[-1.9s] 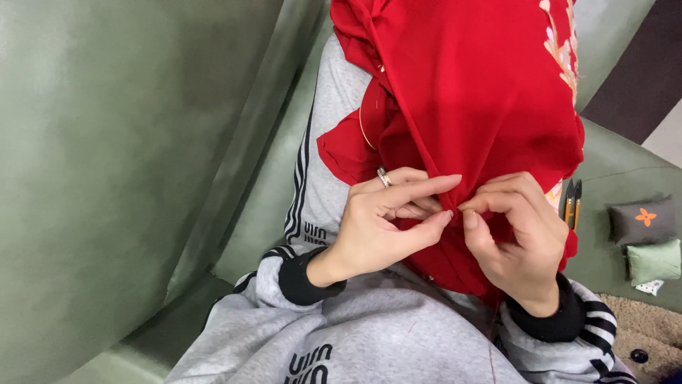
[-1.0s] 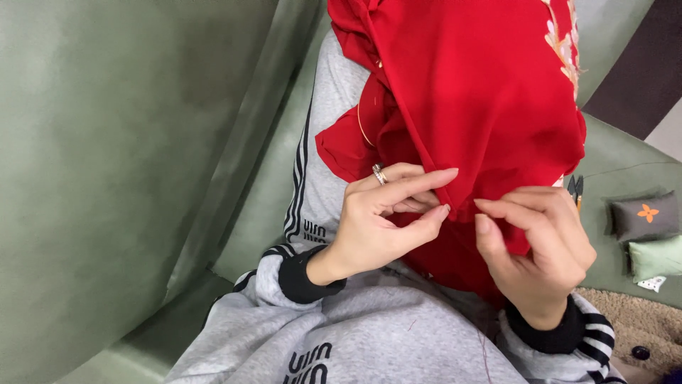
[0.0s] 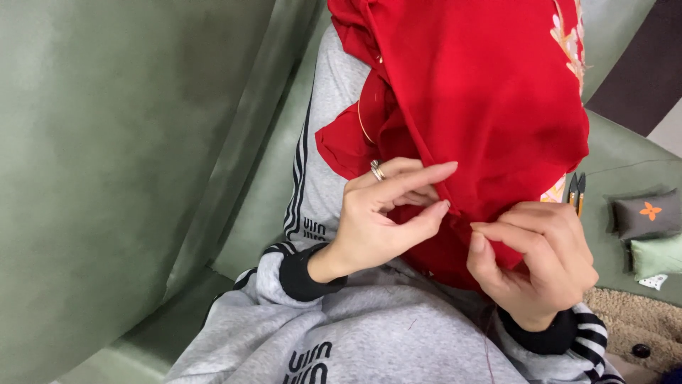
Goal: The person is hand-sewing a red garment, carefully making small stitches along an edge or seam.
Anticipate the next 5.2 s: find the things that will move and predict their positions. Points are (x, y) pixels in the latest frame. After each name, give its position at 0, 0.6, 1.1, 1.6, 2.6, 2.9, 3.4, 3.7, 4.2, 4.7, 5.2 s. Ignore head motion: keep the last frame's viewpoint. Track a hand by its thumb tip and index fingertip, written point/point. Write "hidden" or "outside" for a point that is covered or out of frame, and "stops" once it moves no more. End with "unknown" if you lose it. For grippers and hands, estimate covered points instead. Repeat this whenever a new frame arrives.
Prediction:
sewing needle with red thread: (462, 219) hidden hidden hidden (430, 185) (452, 201) (445, 213) stops
left hand: (446, 204)/(448, 168) (461, 213)/(435, 143) (420, 155)/(418, 134) (434, 182)/(434, 155) (432, 200)/(421, 151) (434, 205)/(420, 149) (436, 209)/(425, 144) (435, 212)/(423, 145) (438, 217)/(443, 181) (438, 219)/(443, 180) (438, 218)/(441, 186)
right hand: (471, 220)/(482, 224) (472, 237)/(477, 243) (479, 256)/(485, 249) outside (441, 185)/(437, 178) (479, 198)/(468, 201) (455, 215)/(457, 213) (457, 218)/(459, 214) (459, 224)/(461, 216) (463, 223)/(461, 216) (452, 230)/(459, 218)

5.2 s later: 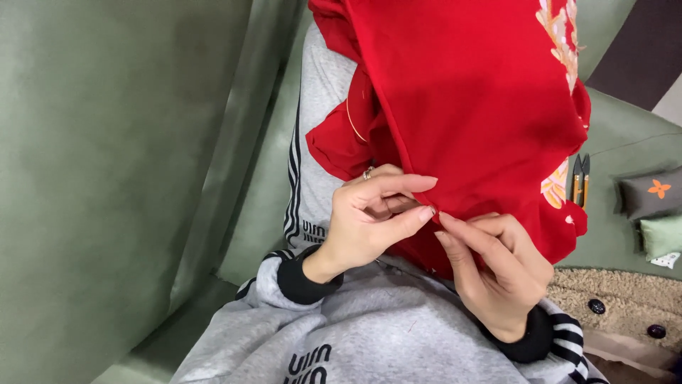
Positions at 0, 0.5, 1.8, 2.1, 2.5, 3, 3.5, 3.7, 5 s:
left hand: (428, 215)/(429, 182) (427, 218)/(430, 176) (427, 218)/(429, 173) (429, 216)/(427, 163) (423, 204)/(422, 160) (421, 199)/(417, 163) (420, 206)/(421, 169) (421, 207)/(421, 169) (418, 199)/(417, 166)
right hand: (443, 226)/(449, 214) (454, 226)/(445, 217) (445, 218)/(444, 216) (443, 216)/(449, 216) (446, 214)/(449, 208) (444, 212)/(443, 207) (444, 214)/(441, 208) (445, 215)/(442, 209) (446, 207)/(445, 204)

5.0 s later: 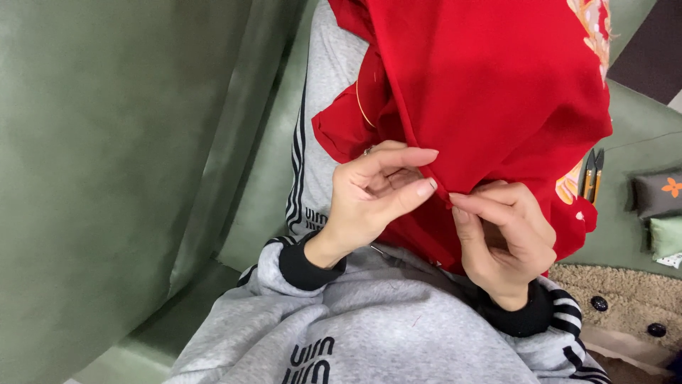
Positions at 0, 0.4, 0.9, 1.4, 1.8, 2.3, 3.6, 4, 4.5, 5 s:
red embroidered garment: (474, 109) (474, 110) (473, 112) (473, 113) (473, 113) (471, 113) (470, 118) (476, 125) (482, 122) (479, 118)
sewing needle with red thread: (448, 197) (443, 196) (442, 198) (442, 199) (442, 199) (440, 188) (425, 128) hidden hidden hidden
left hand: (430, 191)/(431, 155) (428, 184)/(424, 158) (428, 194)/(429, 157) (430, 196)/(430, 159) (431, 197)/(432, 160) (433, 191)/(439, 160) (461, 177)/(449, 136) (463, 169)/(448, 105) (457, 163)/(442, 105) (442, 157)/(422, 102)
right hand: (459, 200)/(458, 196) (454, 200)/(454, 192) (460, 198)/(455, 196) (457, 196)/(455, 198) (461, 197)/(457, 198) (439, 189)/(458, 188) (435, 122)/(441, 117) (585, 102)/(597, 105) (599, 85)/(603, 79) (633, 155)/(634, 147)

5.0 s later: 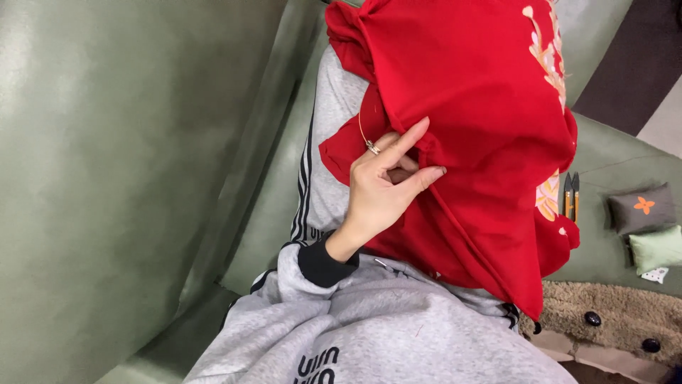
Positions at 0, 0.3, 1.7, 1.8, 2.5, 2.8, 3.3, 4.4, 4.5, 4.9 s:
red embroidered garment: (465, 137) (462, 135) (457, 136) (454, 134) (453, 135) (454, 133) (455, 130) (452, 130) stops
sewing needle with red thread: hidden hidden hidden hidden (436, 213) (446, 212) (436, 213) (449, 216) (443, 204) (414, 175)
left hand: (435, 170)/(416, 124) (434, 169)/(416, 123) (422, 172)/(408, 124) (420, 179)/(406, 127) (425, 206)/(406, 132) (426, 207)/(405, 129) (429, 211)/(407, 129) (431, 212)/(407, 128) (431, 211)/(409, 128) (393, 165)/(402, 135)
right hand: (601, 172)/(600, 165) (629, 214)/(629, 205) (610, 285)/(605, 258) (508, 251)/(512, 239) (449, 218)/(447, 212) (457, 219)/(459, 215) (446, 219)/(447, 212) (469, 216)/(468, 219) (458, 206)/(458, 210) (426, 181)/(429, 178)

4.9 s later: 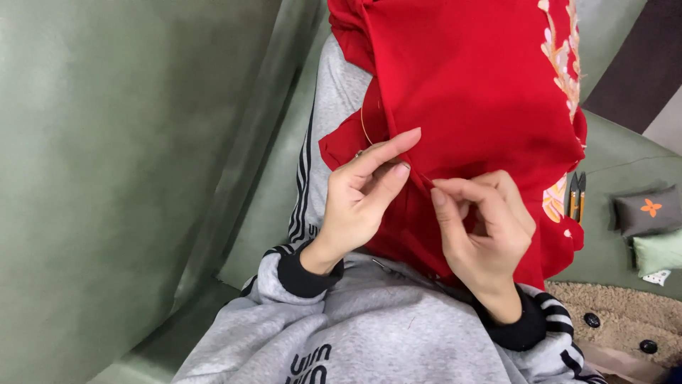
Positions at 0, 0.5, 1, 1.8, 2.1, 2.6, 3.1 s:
left hand: (404, 168)/(415, 136) (411, 173)/(415, 140) (412, 176)/(413, 144) (412, 178)/(414, 145) stops

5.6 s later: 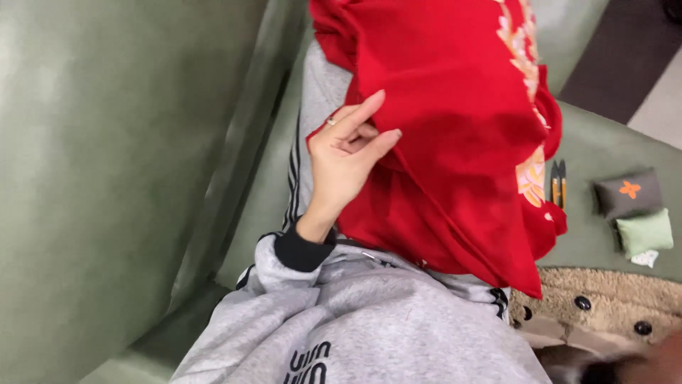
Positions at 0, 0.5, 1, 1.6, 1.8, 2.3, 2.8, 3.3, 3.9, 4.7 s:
orange and black thread snips: (558, 185) (558, 185) (558, 187) (433, 177) (421, 167) (423, 165) (502, 181) (458, 212) (454, 211) (455, 208)
left hand: (396, 134)/(373, 95) (469, 291)/(478, 278) (319, 155)/(305, 120) (391, 132)/(389, 130) (387, 134)/(394, 138) (389, 139)/(396, 143) (397, 164)/(400, 164) (409, 179)/(409, 186) (414, 186)/(418, 192) (415, 185)/(417, 189)
right hand: (654, 271)/(637, 274) (467, 275)/(474, 267) (552, 187)/(565, 189) (435, 174)/(434, 155) (422, 162)/(426, 158) (423, 162)/(431, 157) (513, 178)/(500, 173) (445, 214)/(464, 198) (438, 212)/(461, 201) (439, 208)/(461, 197)

